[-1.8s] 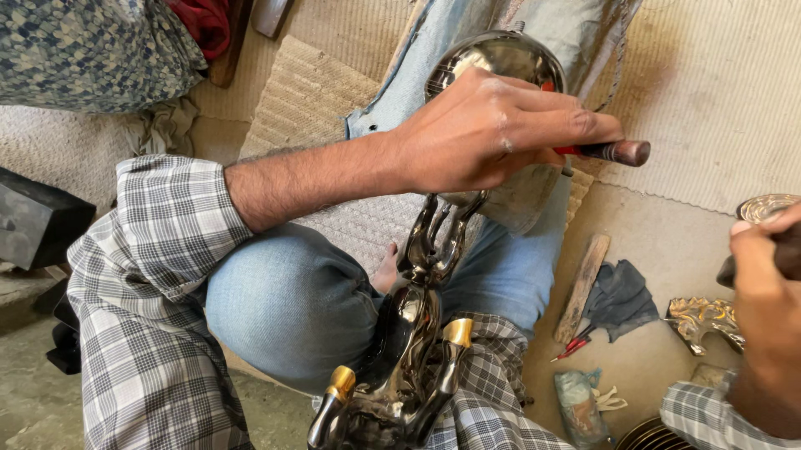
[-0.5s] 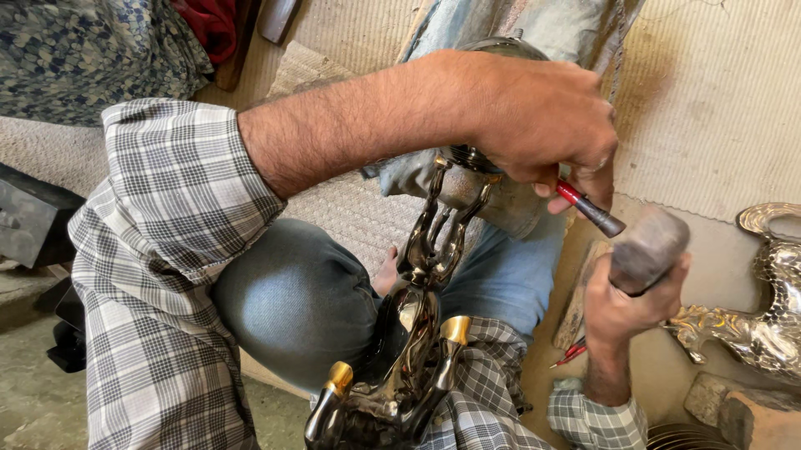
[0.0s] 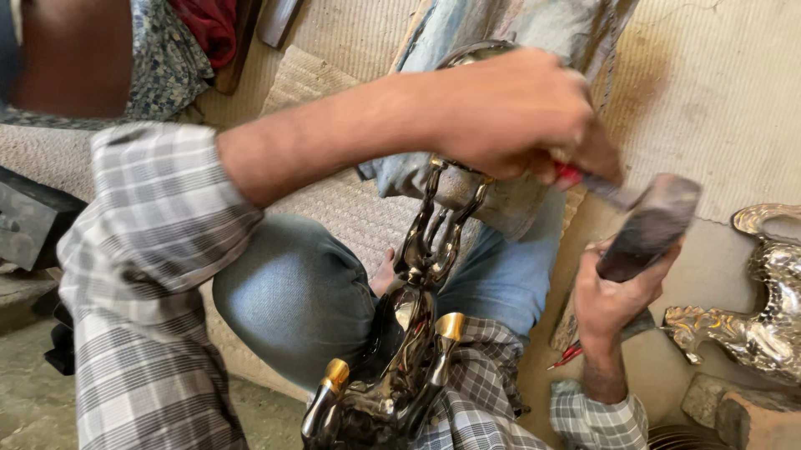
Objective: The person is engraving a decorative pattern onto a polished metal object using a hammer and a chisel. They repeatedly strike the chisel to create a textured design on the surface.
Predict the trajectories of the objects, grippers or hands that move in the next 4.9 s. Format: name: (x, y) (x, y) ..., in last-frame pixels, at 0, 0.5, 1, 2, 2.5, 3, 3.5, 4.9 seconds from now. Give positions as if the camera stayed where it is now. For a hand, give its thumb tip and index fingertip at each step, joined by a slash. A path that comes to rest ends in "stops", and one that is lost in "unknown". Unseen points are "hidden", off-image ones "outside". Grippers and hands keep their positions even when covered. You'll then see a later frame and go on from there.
polished metal horse statue with ball base: (417, 278) (417, 278) (452, 320) (410, 306) (397, 298) stops
chisel with red tape: (576, 176) (293, 384) outside (378, 194) (510, 132) (541, 141) (554, 170) (503, 140)
dark wooden striking bar: (647, 231) (559, 252) (570, 321) (570, 321) (552, 278) (551, 265) (654, 250) (650, 172)
left hand: (559, 169)/(628, 173) (294, 441)/(326, 344) outside/(431, 444) (393, 204)/(403, 174) (515, 155)/(536, 102) (520, 150)/(592, 108) (533, 179)/(615, 163) (482, 145)/(516, 118)
right hand: (599, 252)/(681, 243) (553, 275)/(578, 244) outside/(492, 386) outside/(457, 432) (540, 284)/(562, 261) (542, 289)/(561, 272) (574, 296)/(638, 267) (698, 225)/(705, 176)

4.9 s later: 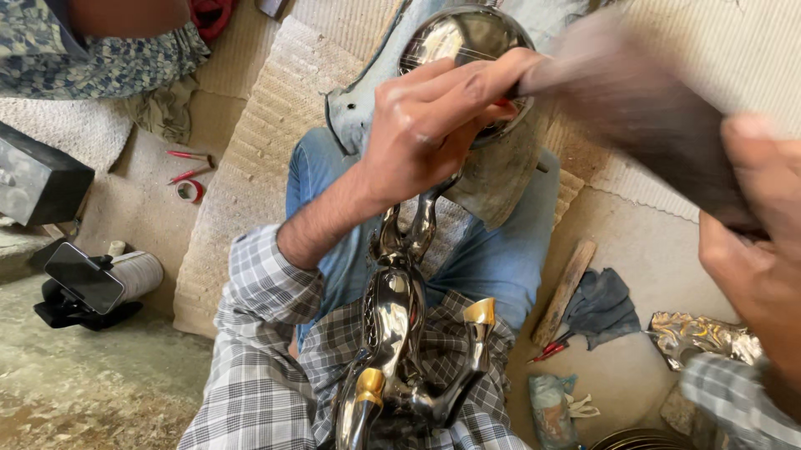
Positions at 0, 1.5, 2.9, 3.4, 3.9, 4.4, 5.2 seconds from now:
chisel with red tape: (511, 91) hidden (572, 81) (579, 85) (571, 115) (558, 81) (435, 77)
dark wooden striking bar: (670, 131) (589, 120) (718, 125) (697, 168) (696, 187) (763, 123) (632, 102)
left hand: (490, 101)/(523, 61) (455, 107)/(417, 64) (546, 100)/(620, 37) (547, 102)/(640, 51) (531, 134)/(629, 96) (539, 96)/(597, 45) (469, 100)/(446, 57)
right hand: (721, 196)/(730, 132) (724, 188)/(676, 97) (681, 192)/(764, 133) (617, 220)/(712, 173) (645, 230)/(781, 211) (690, 191)/(736, 157) (735, 158)/(702, 114)

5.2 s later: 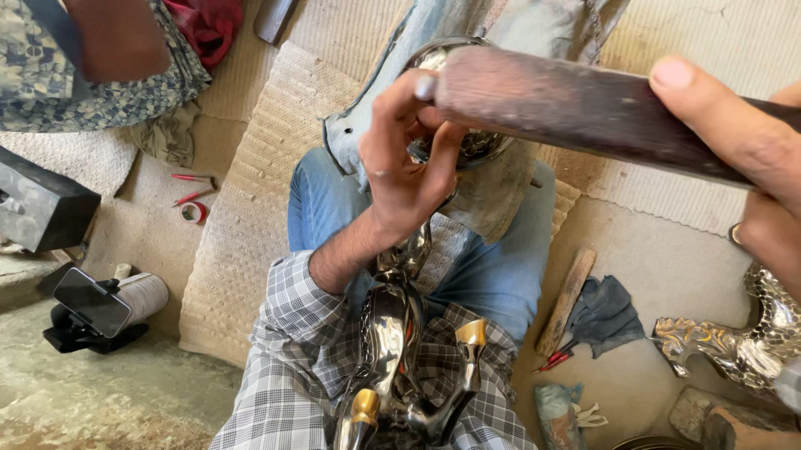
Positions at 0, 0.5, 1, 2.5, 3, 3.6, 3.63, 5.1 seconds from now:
chisel with red tape: (423, 95) hidden hidden (517, 110) (517, 132) (451, 132) (451, 132) (443, 122)
dark wooden striking bar: (613, 112) (553, 149) (598, 128) (705, 182) (748, 200) (595, 91) (583, 97) (635, 123)
left hand: (457, 115)/(432, 77) (452, 156)/(397, 128) (455, 126)/(450, 95) (501, 132)/(559, 80) (506, 134)/(557, 96) (441, 139)/(438, 118) (437, 144)/(433, 130) (460, 128)/(457, 96)
right hand: (716, 163)/(680, 123) (706, 175)/(604, 131) (698, 170)/(645, 99) (649, 224)/(731, 192) (693, 204)/(758, 158) (706, 181)/(646, 122) (702, 182)/(635, 126) (738, 202)/(718, 104)

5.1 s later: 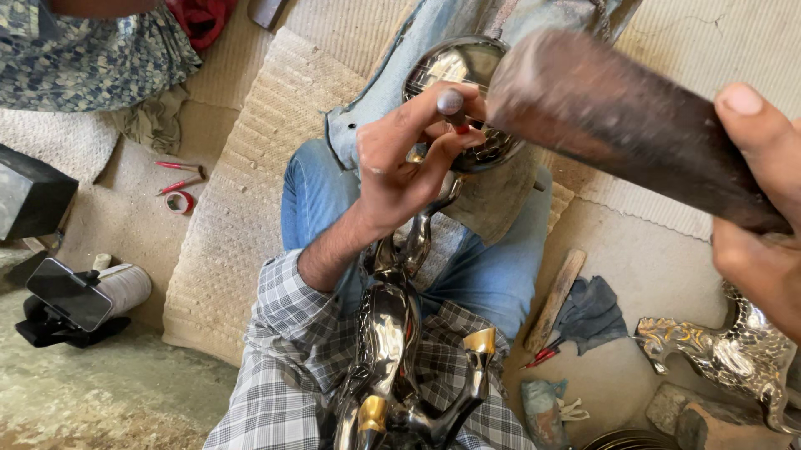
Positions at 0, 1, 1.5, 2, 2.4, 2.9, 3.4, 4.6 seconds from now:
chisel with red tape: (458, 121) (479, 134) (489, 140) (545, 171) (536, 200) (567, 93) (584, 155) (565, 183)
dark wooden striking bar: (645, 131) (588, 135) (718, 114) (730, 219) (690, 289) (621, 277) (648, 242) (701, 273)
left hand: (473, 128)/(476, 95) (452, 151)/(451, 140) (480, 144)/(494, 127) (506, 150)/(564, 151) (516, 201)/(577, 200) (554, 104)/(624, 57) (554, 173)/(644, 144) (539, 194)/(626, 211)
right hand: (736, 212)/(730, 119) (709, 197)/(649, 117) (715, 210)/(723, 137) (655, 235)/(721, 210) (612, 247)/(641, 251) (550, 259)/(605, 239) (556, 262)/(606, 248) (607, 254)/(708, 266)

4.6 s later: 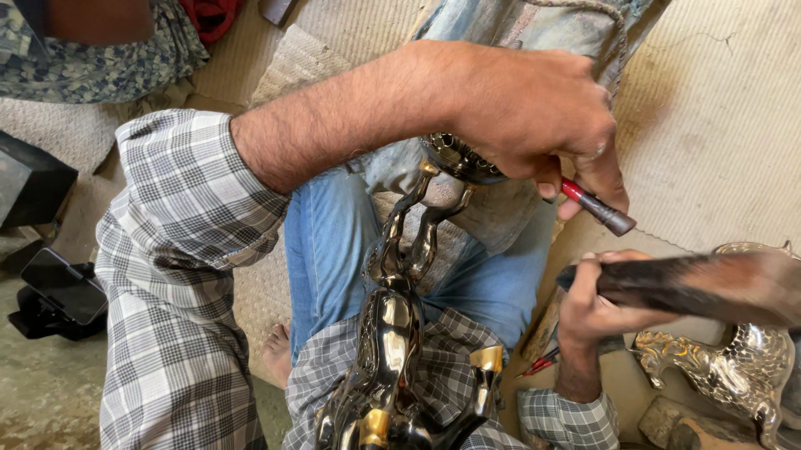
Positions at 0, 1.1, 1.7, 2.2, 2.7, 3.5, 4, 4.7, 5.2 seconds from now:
chisel with red tape: (576, 193) (574, 179) (581, 151) (544, 103) (503, 95) (542, 95) (576, 140) (573, 156) (564, 178)
dark wooden striking bar: (688, 285) (697, 253) (706, 189) (781, 146) (771, 139) (752, 124) (744, 264) (683, 205) (726, 293)
left hand: (549, 202)/(635, 223) (550, 199)/(638, 190) (547, 139)/(632, 123) (531, 121)/(584, 64) (510, 102)/(510, 37) (537, 114)/(562, 57) (543, 149)/(622, 111) (541, 167)/(637, 149) (544, 197)/(620, 175)
right hand: (599, 262)/(697, 279) (627, 253)/(731, 269) (687, 234)/(767, 218) (729, 202)/(744, 198) unknown

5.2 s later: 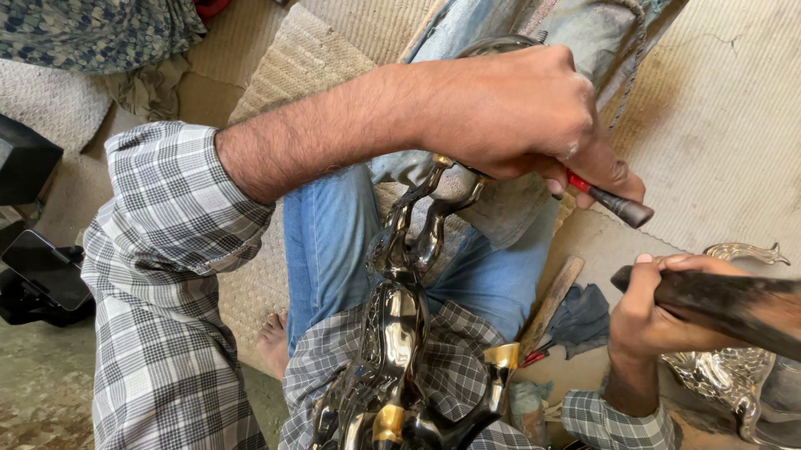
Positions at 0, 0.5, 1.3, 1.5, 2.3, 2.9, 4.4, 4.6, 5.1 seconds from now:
chisel with red tape: (586, 188) (577, 194) (570, 134) (562, 127) (495, 116) (536, 109) (579, 162) (577, 175) (563, 190)
dark wooden striking bar: (726, 304) (671, 250) (773, 232) (790, 208) (641, 71) (685, 97) (731, 224) (731, 246) (726, 291)
left hand: (563, 205)/(645, 188) (557, 207)/(631, 212) (527, 136)/(604, 109) (540, 134)/(593, 94) (501, 123)/(505, 85) (532, 125)/(544, 67) (554, 157)/(626, 144) (548, 167)/(630, 161) (545, 187)/(614, 192)
right hand: (653, 264)/(760, 282) (644, 247)/(746, 263) (722, 232)/(745, 217) (743, 198)/(748, 184) (708, 133)/(706, 109) (737, 157)/(741, 125) (712, 235)/(767, 219) (697, 238)/(745, 240) (659, 245)/(691, 241)

